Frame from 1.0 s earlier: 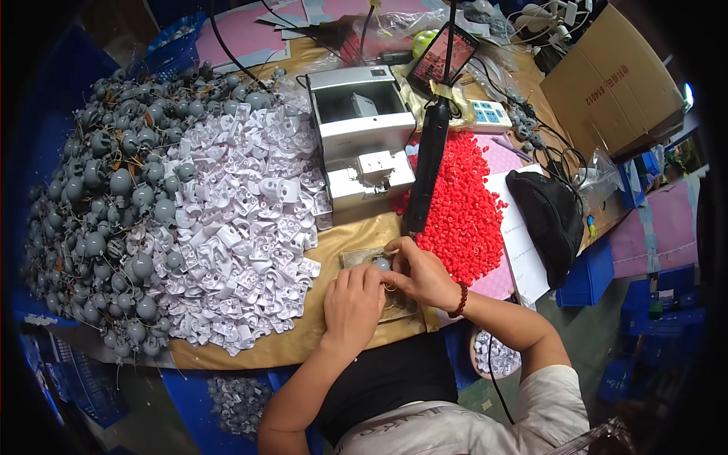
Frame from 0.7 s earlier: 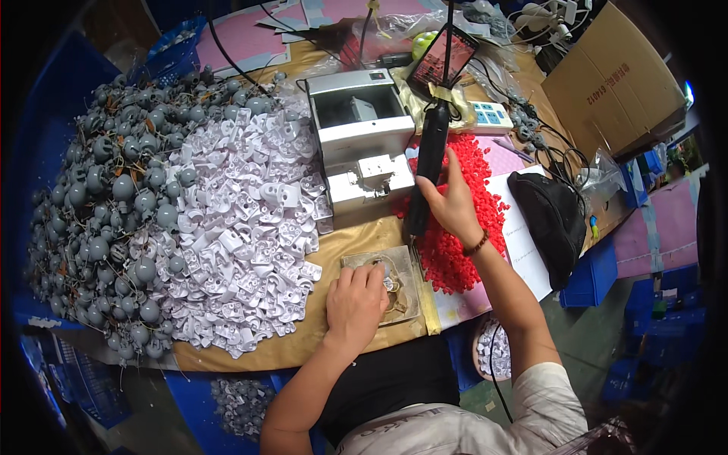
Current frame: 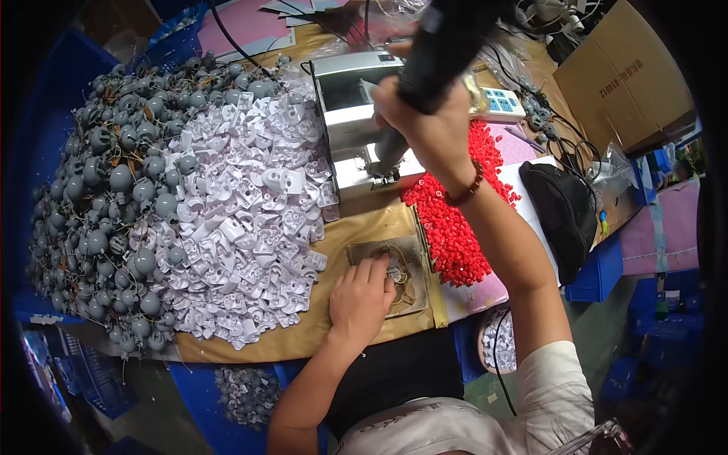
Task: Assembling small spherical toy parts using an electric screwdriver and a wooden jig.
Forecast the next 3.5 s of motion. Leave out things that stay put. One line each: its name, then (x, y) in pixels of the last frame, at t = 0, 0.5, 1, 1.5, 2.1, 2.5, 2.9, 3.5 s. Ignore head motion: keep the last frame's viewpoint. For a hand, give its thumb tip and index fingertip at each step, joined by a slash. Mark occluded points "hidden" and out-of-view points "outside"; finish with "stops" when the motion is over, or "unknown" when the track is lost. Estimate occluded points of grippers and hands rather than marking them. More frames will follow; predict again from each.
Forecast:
black electric screwdriver: (425, 82) (446, 190) (451, 249) (458, 263) (453, 153) (440, 160) stops
left hand: (387, 281)/(385, 261) (385, 281)/(383, 263) (386, 283)/(385, 266) (385, 282)/(385, 263) (387, 285)/(385, 263) (386, 288)/(386, 268) (388, 287)/(388, 266) (267, 384)/(263, 361)
right hand: (368, 98)/(388, 74) (389, 234)/(391, 174) (385, 273)/(386, 234) (391, 280)/(400, 249) (442, 170)/(451, 144) (402, 262)/(401, 253) (395, 259)/(399, 249) (602, 434)/(591, 440)

